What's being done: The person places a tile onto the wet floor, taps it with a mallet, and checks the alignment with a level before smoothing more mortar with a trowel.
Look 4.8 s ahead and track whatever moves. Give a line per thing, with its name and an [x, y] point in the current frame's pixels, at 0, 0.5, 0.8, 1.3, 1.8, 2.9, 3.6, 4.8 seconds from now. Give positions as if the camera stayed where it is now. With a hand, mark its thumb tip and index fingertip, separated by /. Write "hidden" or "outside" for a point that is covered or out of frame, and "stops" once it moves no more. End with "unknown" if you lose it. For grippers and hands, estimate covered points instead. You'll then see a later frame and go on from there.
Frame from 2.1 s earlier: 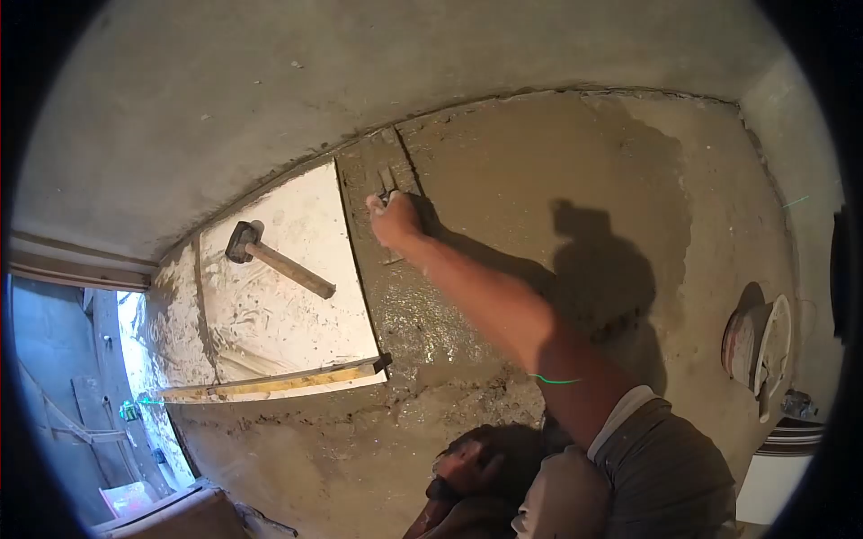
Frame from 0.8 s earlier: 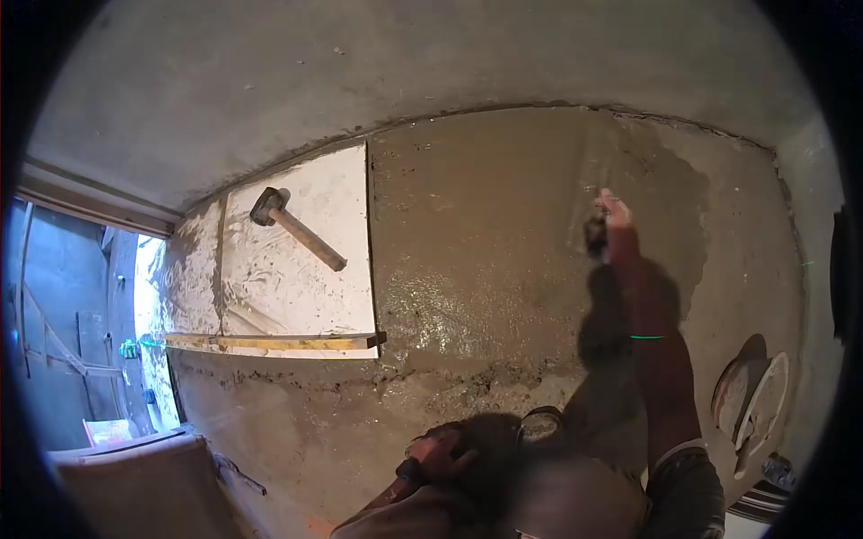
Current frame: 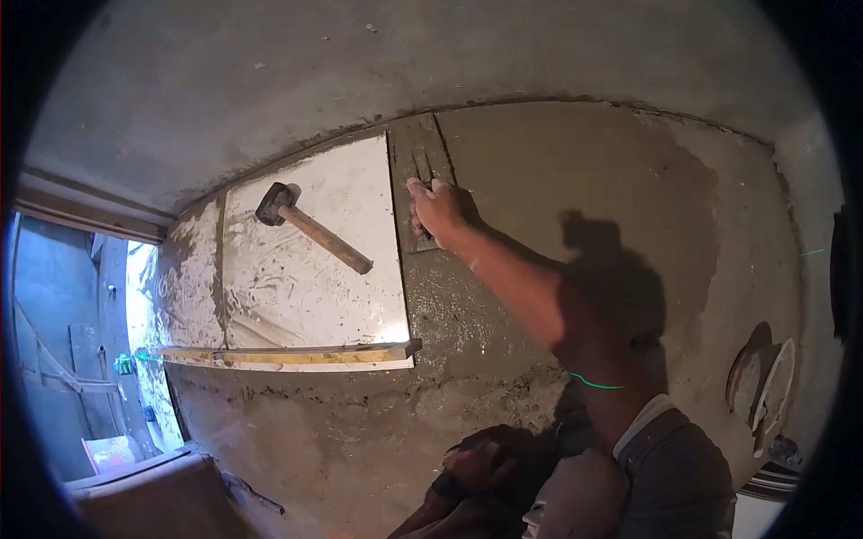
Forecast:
flat rectangular mortar trowel: [425, 183] [467, 171] [601, 173] [701, 240] [624, 188] [494, 177] [427, 187] [429, 189]
right hand: [409, 182]/[417, 191] [452, 177]/[463, 190] [586, 166]/[590, 185] [718, 231]/[707, 239] [646, 179]/[631, 191] [494, 168]/[491, 190] [421, 180]/[425, 203] [433, 177]/[430, 200]

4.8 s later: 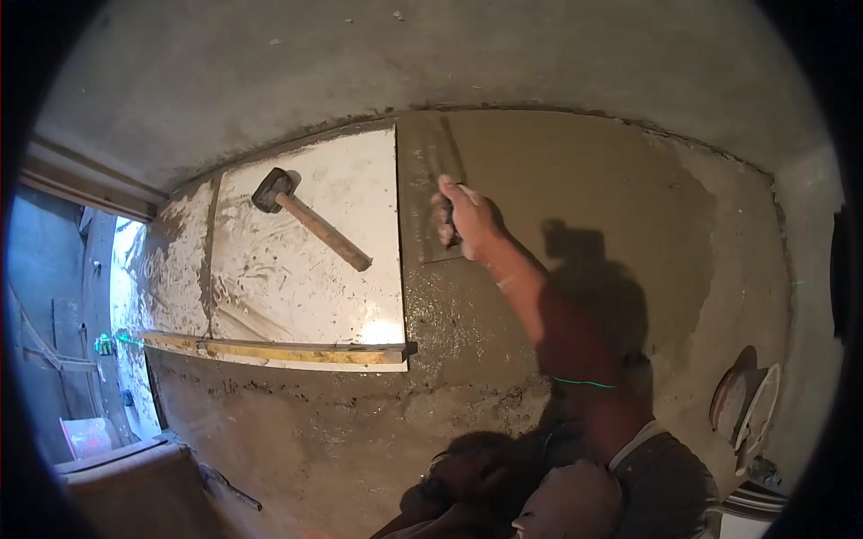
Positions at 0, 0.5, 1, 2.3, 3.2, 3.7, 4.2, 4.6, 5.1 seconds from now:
flat rectangular mortar trowel: [440, 189] [442, 189] [449, 193] [648, 221] [554, 189] [674, 225] [712, 325] [705, 314] [623, 217]
right hand: [445, 177]/[439, 201] [436, 182]/[436, 205] [441, 186]/[438, 209] [657, 218]/[647, 233] [562, 170]/[548, 191] [671, 241]/[664, 255] [720, 321]/[711, 335] [718, 318]/[705, 330] [625, 215]/[625, 234]

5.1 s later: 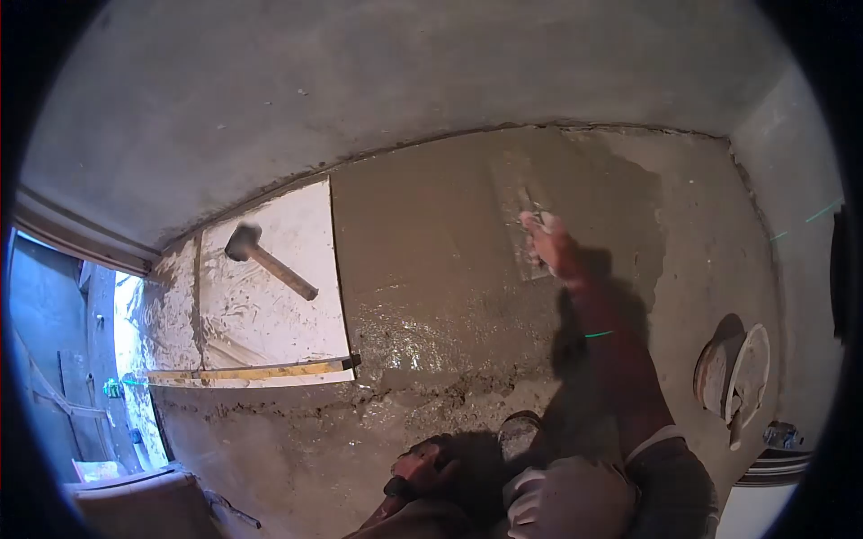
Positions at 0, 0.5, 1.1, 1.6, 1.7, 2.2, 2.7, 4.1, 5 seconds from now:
flat rectangular mortar trowel: [526, 216] [489, 206] [410, 212] [393, 215] [427, 211] [478, 207] [414, 302] [469, 331] [479, 316]
right hand: [526, 213]/[533, 230] [504, 186]/[495, 204] [411, 195]/[406, 216] [382, 206]/[392, 226] [416, 199]/[422, 217] [486, 188]/[484, 207] [425, 305]/[442, 319] [482, 351]/[487, 357] [474, 334]/[487, 341]

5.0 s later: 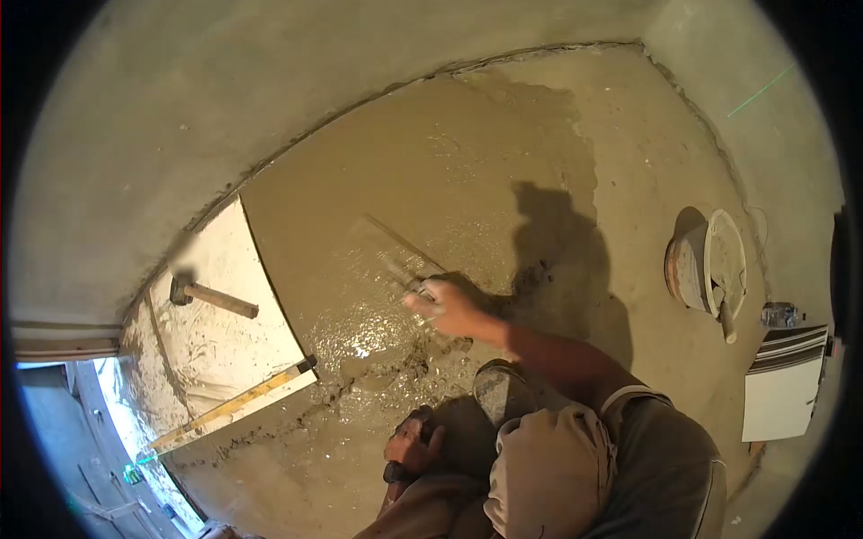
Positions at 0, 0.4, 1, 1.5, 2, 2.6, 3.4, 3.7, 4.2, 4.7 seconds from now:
flat rectangular mortar trowel: [409, 280] [554, 216] [478, 172] [437, 285] [494, 149] [437, 225] [571, 240] [493, 281] [401, 373] [403, 318]
right hand: [407, 300]/[426, 302] [553, 211]/[552, 228] [477, 155]/[476, 176] [452, 295]/[468, 293] [486, 133]/[493, 151] [435, 220]/[441, 233] [586, 237]/[581, 255] [511, 278]/[514, 294] [429, 385]/[443, 378] [411, 340]/[430, 345]

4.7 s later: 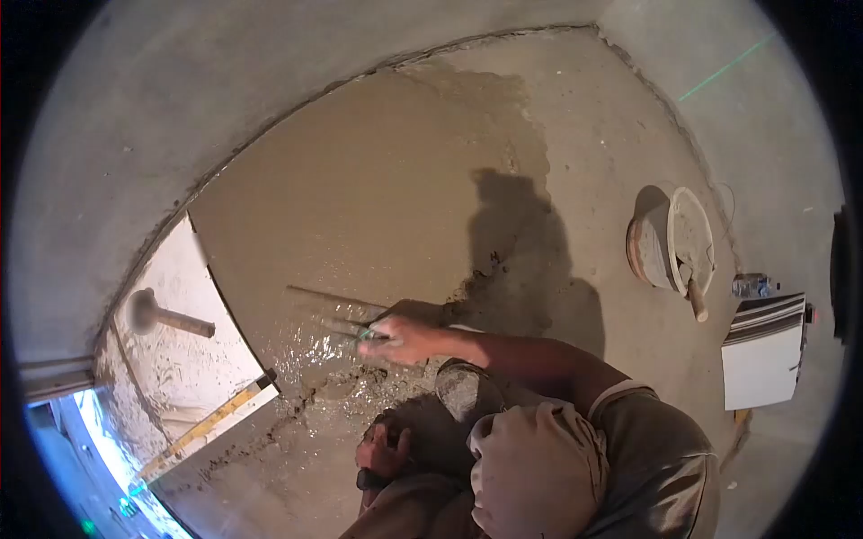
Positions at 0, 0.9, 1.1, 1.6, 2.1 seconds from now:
flat rectangular mortar trowel: [353, 325] [406, 235] [349, 328] [352, 218] [521, 182]
right hand: [362, 347]/[384, 349] [428, 253]/[432, 266] [366, 345]/[374, 334] [349, 212]/[365, 219] [532, 173]/[532, 192]

